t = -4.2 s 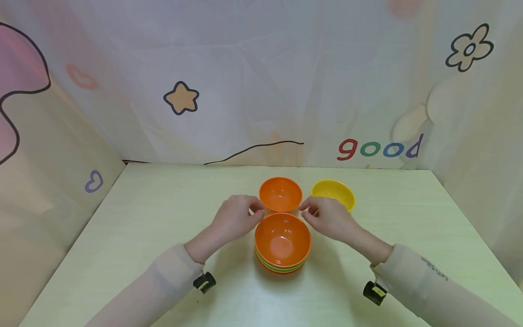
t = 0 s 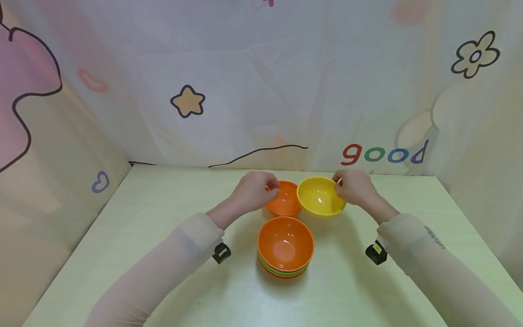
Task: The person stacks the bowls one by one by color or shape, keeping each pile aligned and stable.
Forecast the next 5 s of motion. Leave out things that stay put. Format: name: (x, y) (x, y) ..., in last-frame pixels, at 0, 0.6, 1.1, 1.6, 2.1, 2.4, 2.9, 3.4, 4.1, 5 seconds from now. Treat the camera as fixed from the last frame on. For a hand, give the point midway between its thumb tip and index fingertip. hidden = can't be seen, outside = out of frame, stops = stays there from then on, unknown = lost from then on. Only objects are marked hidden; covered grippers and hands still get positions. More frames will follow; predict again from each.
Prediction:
yellow bowl: (321, 197) (304, 194) (294, 196) (291, 198) (289, 213) (287, 221) (288, 232) (287, 237) stops
left hand: (279, 189) (284, 181) (277, 182) (273, 181) (271, 193) (270, 200) (271, 210) (271, 215) stops
right hand: (332, 184) (316, 179) (309, 182) (307, 185) (306, 200) (305, 207) (305, 217) (305, 223) stops

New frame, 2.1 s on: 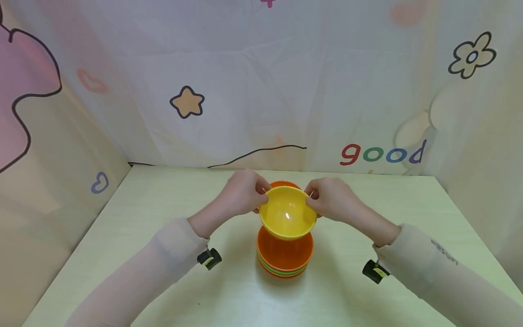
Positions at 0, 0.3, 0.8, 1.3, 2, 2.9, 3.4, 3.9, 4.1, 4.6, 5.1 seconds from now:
yellow bowl: (288, 213) (287, 221) (287, 231) (286, 237) (286, 239) stops
left hand: (270, 193) (269, 200) (270, 210) (270, 215) (271, 217) (270, 219) (270, 219) (270, 219) (272, 216) (266, 199) (257, 189)
right hand: (305, 200) (304, 207) (304, 217) (304, 222) (303, 224) (302, 223) (300, 221) (300, 221) (300, 218) (305, 205) (310, 194)

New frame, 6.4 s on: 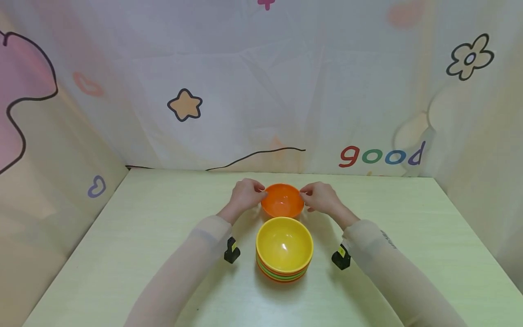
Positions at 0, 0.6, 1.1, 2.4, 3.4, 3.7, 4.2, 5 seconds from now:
orange bowl: (282, 202) (282, 201) (282, 202) (283, 193) (282, 199) (283, 208) (285, 224) (286, 237)
left hand: (267, 190) (267, 192) (266, 193) (265, 184) (264, 188) (264, 196) (265, 209) (265, 220)
right hand: (299, 194) (297, 194) (298, 194) (299, 184) (302, 188) (304, 197) (306, 210) (305, 221)

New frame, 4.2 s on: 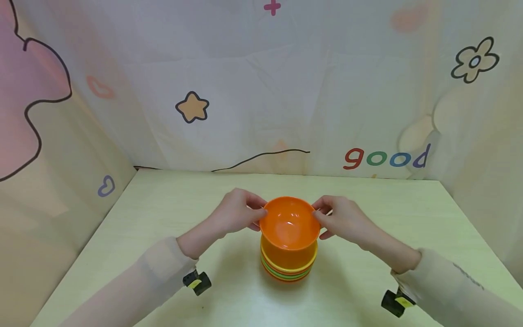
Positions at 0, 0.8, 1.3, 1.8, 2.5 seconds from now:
orange bowl: (289, 223) (290, 237) stops
left hand: (270, 209) (270, 220) stops
right hand: (310, 211) (309, 222) stops

